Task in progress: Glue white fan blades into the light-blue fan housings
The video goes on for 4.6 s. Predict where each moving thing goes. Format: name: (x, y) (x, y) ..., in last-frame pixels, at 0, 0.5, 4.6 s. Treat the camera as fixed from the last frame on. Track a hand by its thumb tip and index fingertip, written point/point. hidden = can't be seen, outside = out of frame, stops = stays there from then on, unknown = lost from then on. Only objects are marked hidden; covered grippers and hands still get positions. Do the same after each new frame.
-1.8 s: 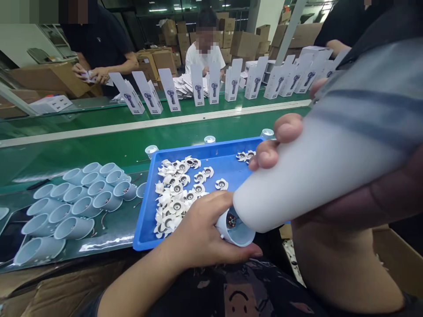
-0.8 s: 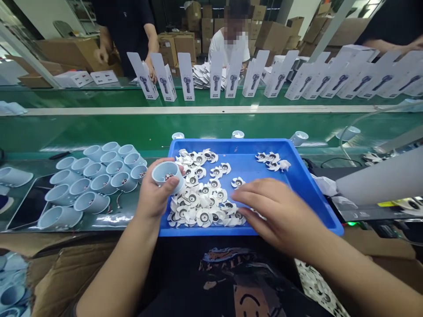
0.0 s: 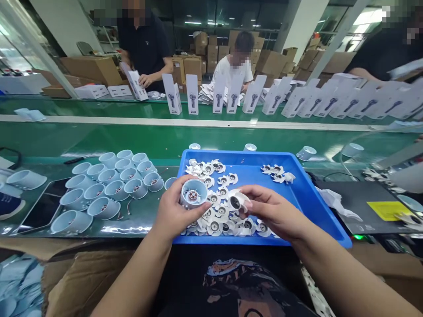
light-blue fan housing: (194, 195) (227, 223) (181, 152)
light-blue fan housing: (171, 185) (171, 185) (185, 187)
white fan blade: (239, 203) (236, 223) hidden
left hand: (211, 205)/(199, 183) (236, 231)/(236, 210) (201, 188)/(189, 173)
right hand: (239, 205)/(229, 198) (241, 229)/(235, 217) (256, 213)/(245, 203)

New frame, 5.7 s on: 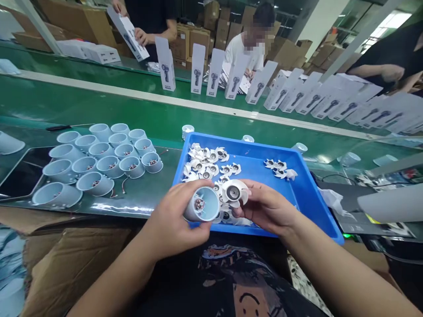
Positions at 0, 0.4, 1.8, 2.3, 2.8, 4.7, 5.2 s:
white glue dispenser with green top: (395, 203) (395, 203) (395, 203) outside outside (410, 184) (410, 184)
light-blue fan housing: (202, 204) (215, 214) hidden (200, 126) stops
light-blue fan housing: (120, 130) (120, 130) hidden (134, 116) (225, 169) (195, 169) (197, 172)
white fan blade: (235, 193) (226, 217) hidden hidden hidden hidden hidden
left hand: (204, 217)/(213, 186) (227, 219)/(228, 199) unknown
right hand: (240, 193)/(230, 196) (227, 219)/(219, 210) unknown

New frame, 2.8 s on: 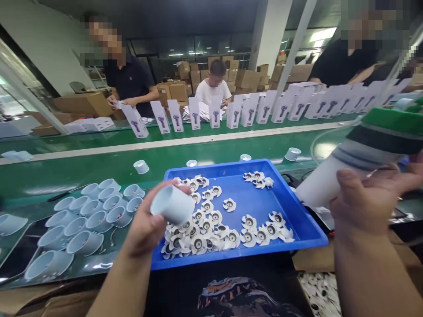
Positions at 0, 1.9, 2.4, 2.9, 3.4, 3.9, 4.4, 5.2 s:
white glue dispenser with green top: (357, 158) (313, 179) stops
light-blue fan housing: (173, 204) (163, 207) (165, 209) (166, 212) (170, 212) (167, 208) (202, 238) (206, 247)
white fan blade: hidden hidden (226, 243) (230, 223) (250, 203) (250, 202) (213, 229) (207, 243)
left hand: (158, 214)/(171, 182) (171, 201)/(163, 192) (180, 212)/(170, 196) (180, 216)/(173, 198) (184, 219)/(177, 200) (181, 216)/(165, 194) (212, 250)/(207, 220) (212, 247)/(212, 229)

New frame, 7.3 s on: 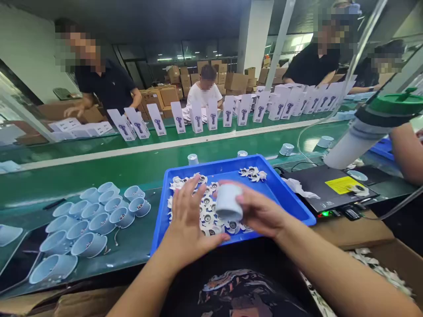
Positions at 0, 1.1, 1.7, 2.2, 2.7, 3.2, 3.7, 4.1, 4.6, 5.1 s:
light-blue fan housing: (229, 202) (228, 160) (216, 159) (215, 182) (213, 217) (201, 217) stops
left hand: (222, 226)/(207, 187) (196, 218)/(197, 201) (197, 221)/(201, 211) (198, 222)/(202, 214) (204, 226)/(199, 199) (201, 228)/(193, 200) stops
right hand: (233, 192)/(221, 182) (239, 166)/(235, 160) (229, 159)/(230, 158) unknown

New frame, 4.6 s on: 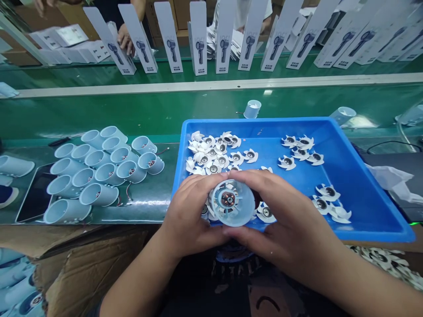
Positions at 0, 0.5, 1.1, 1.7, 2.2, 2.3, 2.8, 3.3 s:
light-blue fan housing: (233, 203) (232, 202) (229, 201) (228, 199) (224, 203) stops
left hand: (245, 227)/(234, 179) (246, 228)/(232, 179) (228, 204)/(227, 181) (228, 207)/(225, 178) (243, 229)/(229, 179) (242, 228)/(228, 179) (241, 227)/(229, 179) (244, 232)/(232, 177)
right hand: (227, 218)/(225, 182) (226, 218)/(225, 180) (227, 209)/(226, 181) (225, 209)/(232, 172) (221, 215)/(233, 170) stops

